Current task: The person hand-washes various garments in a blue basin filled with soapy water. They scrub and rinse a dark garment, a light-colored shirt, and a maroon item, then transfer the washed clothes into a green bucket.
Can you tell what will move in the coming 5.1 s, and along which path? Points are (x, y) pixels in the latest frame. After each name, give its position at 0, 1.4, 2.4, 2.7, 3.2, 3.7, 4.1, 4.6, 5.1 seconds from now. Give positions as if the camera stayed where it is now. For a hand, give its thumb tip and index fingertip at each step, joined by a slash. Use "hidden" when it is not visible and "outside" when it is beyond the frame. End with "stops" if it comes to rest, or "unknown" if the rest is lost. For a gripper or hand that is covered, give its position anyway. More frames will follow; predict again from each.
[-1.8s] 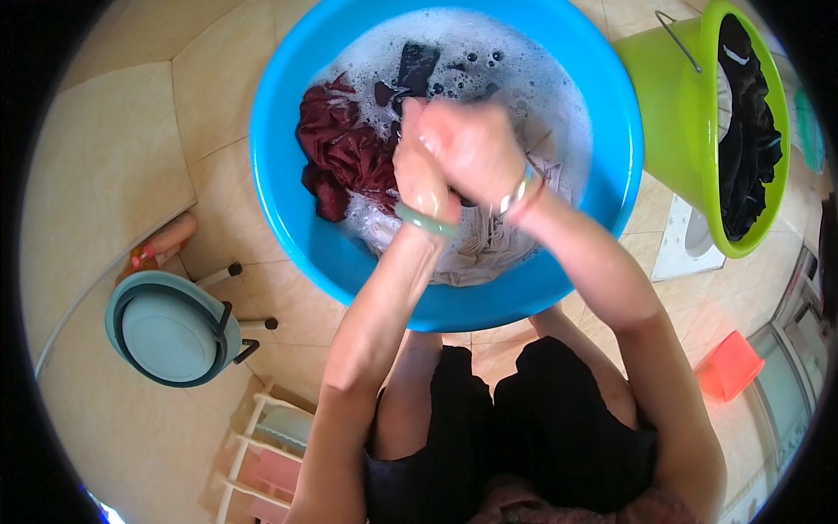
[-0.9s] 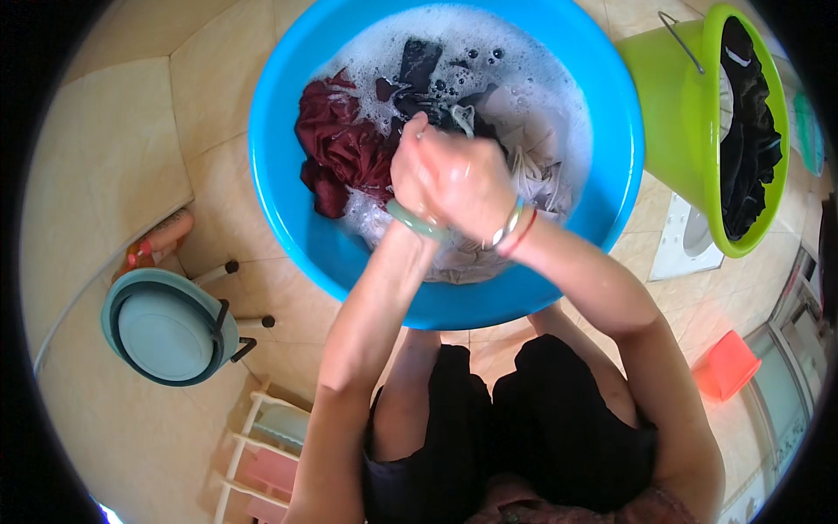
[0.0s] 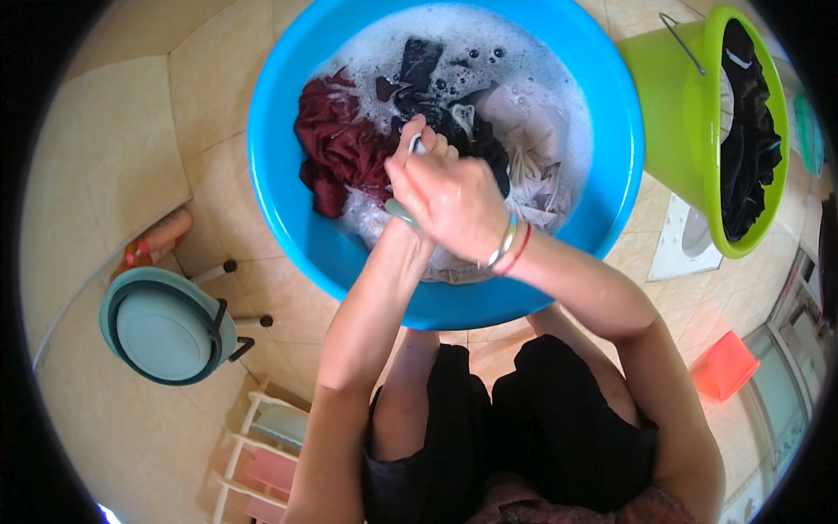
dark garment with white collar and trim: (454, 136) (486, 149) (458, 145) (442, 138) (432, 128) (436, 120) (431, 133) (456, 169) (433, 161)
left hand: (410, 125)/(436, 124) (443, 129)/(444, 132) (424, 125)/(439, 130) (441, 126)/(461, 126) (435, 127)/(454, 126) (432, 134)/(450, 131) (432, 137)/(452, 135) (353, 131)/(410, 131) (356, 112)/(394, 115)
right hand: (398, 174)/(418, 179) (546, 74)/(527, 86) (400, 195)/(421, 198) (445, 103)/(460, 120) (426, 123)/(445, 136) (412, 160)/(435, 169) (431, 116)/(451, 132) (485, 97)/(473, 108) (474, 151)/(475, 142)

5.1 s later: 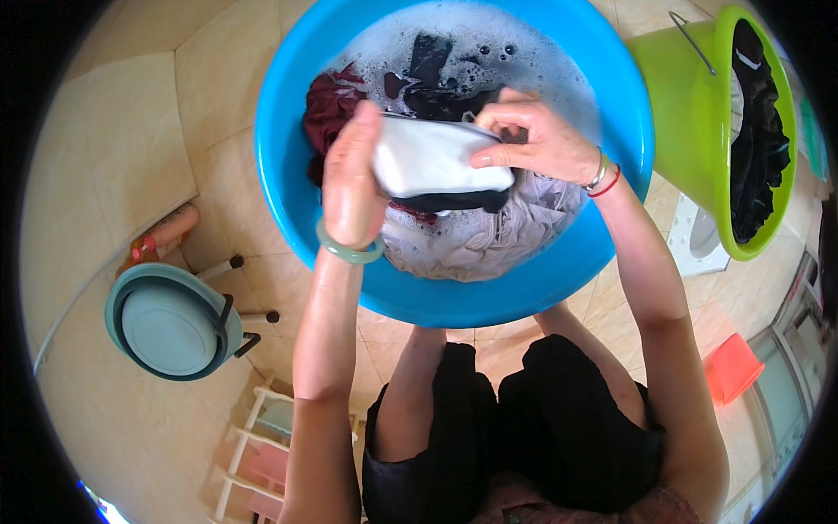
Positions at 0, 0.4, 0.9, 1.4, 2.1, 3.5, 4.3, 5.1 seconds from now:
dark garment with white collar and trim: (443, 160) (429, 158) (451, 131) (451, 136) (439, 154) (445, 144) (332, 181) (433, 92)
left hand: (365, 109)/(403, 113) (382, 109)/(412, 121) (422, 126)/(440, 139) (410, 137)/(431, 133) (395, 115)/(417, 126) (390, 137)/(402, 149) (182, 215)/(214, 114) (416, 129)/(404, 99)
right hand: (484, 150)/(485, 141) (439, 141)/(445, 128) (404, 183)/(421, 179) (388, 204)/(405, 202) (460, 170)/(462, 142) (379, 220)/(396, 214) (465, 89)/(427, 104) (488, 129)/(458, 90)

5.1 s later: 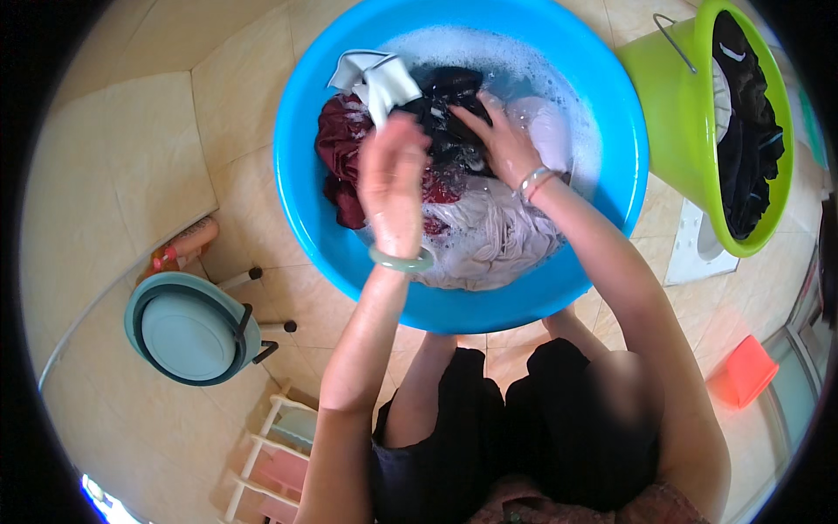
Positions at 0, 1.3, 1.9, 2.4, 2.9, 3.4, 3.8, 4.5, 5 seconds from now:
dark garment with white collar and trim: (435, 111) (447, 120) (412, 142) (427, 128) (433, 122) (416, 145) (422, 128) (426, 123) (407, 160)
left hand: (418, 148)/(406, 120) (375, 120)/(396, 108) (374, 117)/(417, 92) (371, 126)/(406, 125) (402, 135)/(389, 114) (394, 115)/(436, 106) (374, 130)/(412, 123) (399, 131)/(391, 114) (385, 115)/(432, 141)
right hand: (490, 143)/(459, 108) (487, 79)/(508, 71) (404, 243)/(387, 233) (372, 207)/(386, 199) (482, 122)/(482, 92) (400, 244)/(384, 237) (371, 213)/(388, 206) (489, 144)/(470, 123) (374, 283)/(374, 270)

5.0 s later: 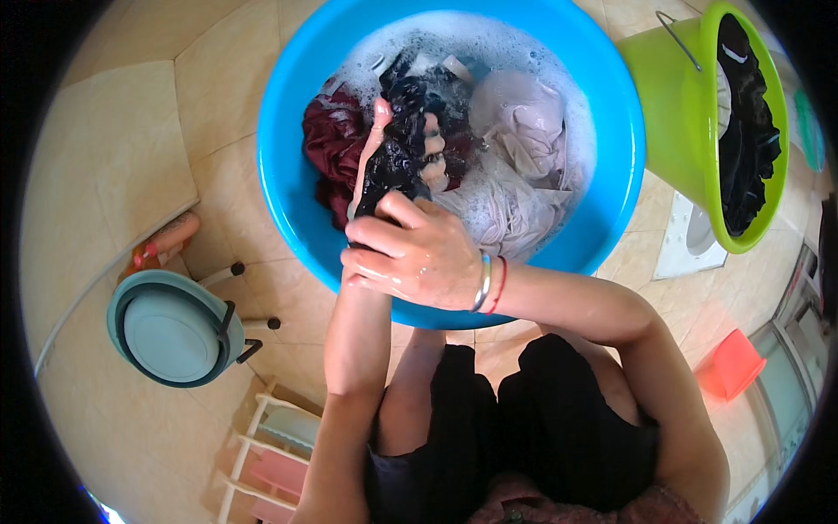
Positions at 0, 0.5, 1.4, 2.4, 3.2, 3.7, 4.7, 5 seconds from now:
dark garment with white collar and trim: (399, 147) (417, 110) (424, 111) (446, 113) (417, 146) (408, 128) (414, 149) (421, 132)
left hand: (376, 100)/(425, 127) (372, 135)/(386, 105) (389, 120)/(392, 96) (425, 101)/(440, 98) (371, 92)/(422, 85) (363, 124)/(394, 108) (384, 93)/(405, 79) (359, 97)/(390, 117)
right hand: (364, 276)/(364, 262) (373, 182)/(394, 177) (447, 122)/(437, 100) (500, 110)/(506, 112) (382, 242)/(373, 222) (380, 160)/(390, 159) (367, 248)/(365, 236) (357, 236)/(360, 219)

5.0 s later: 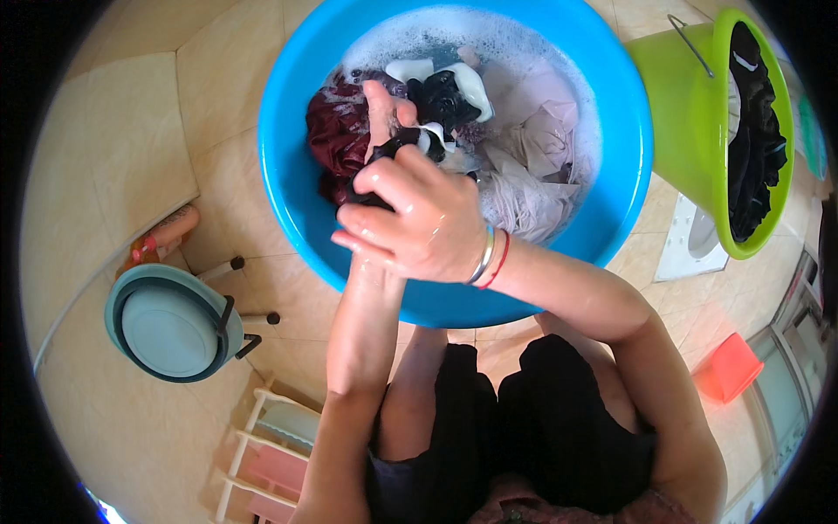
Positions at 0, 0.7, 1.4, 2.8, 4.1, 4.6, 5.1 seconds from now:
dark garment with white collar and trim: (426, 131) (429, 121) (414, 147) (418, 168) (433, 121) (499, 144) (496, 176)
left hand: (361, 95)/(393, 116) (360, 111)/(381, 98) (362, 105)/(397, 112) (374, 101)/(403, 103) (403, 132)/(424, 125) (428, 150)/(458, 128) (457, 146)/(482, 141)
right hand: (358, 237)/(362, 220) (462, 126)/(453, 99) (347, 261)/(338, 221) (374, 280)/(369, 254) (463, 123)/(450, 80) (555, 154)/(551, 63) (530, 116)/(496, 91)

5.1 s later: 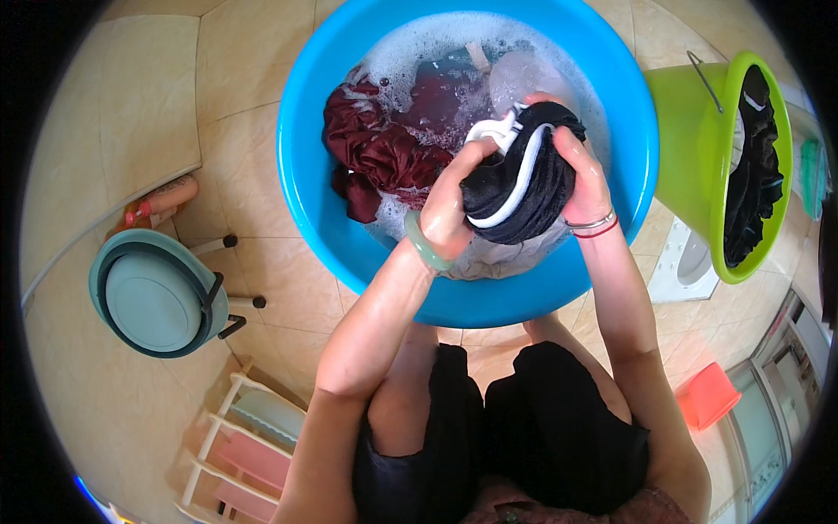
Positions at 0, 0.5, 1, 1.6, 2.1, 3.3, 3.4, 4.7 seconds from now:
dark garment with white collar and trim: (517, 177) (518, 152) (533, 204) (503, 242) (498, 235) (502, 214) (512, 216) (778, 198)
left hand: (483, 144)/(505, 144) (487, 119)/(484, 105) (541, 219)/(549, 208) (545, 307)/(546, 309) (532, 298)/(531, 290) (407, 141)/(478, 154) (406, 141)/(481, 154) (781, 239)/(777, 171)
right hand: (560, 125)/(529, 99) (572, 134)/(570, 118) (547, 139)/(512, 130) (471, 173)/(488, 216) (456, 192)/(477, 226) (603, 199)/(590, 155) (622, 201)/(611, 152) (784, 200)/(794, 189)

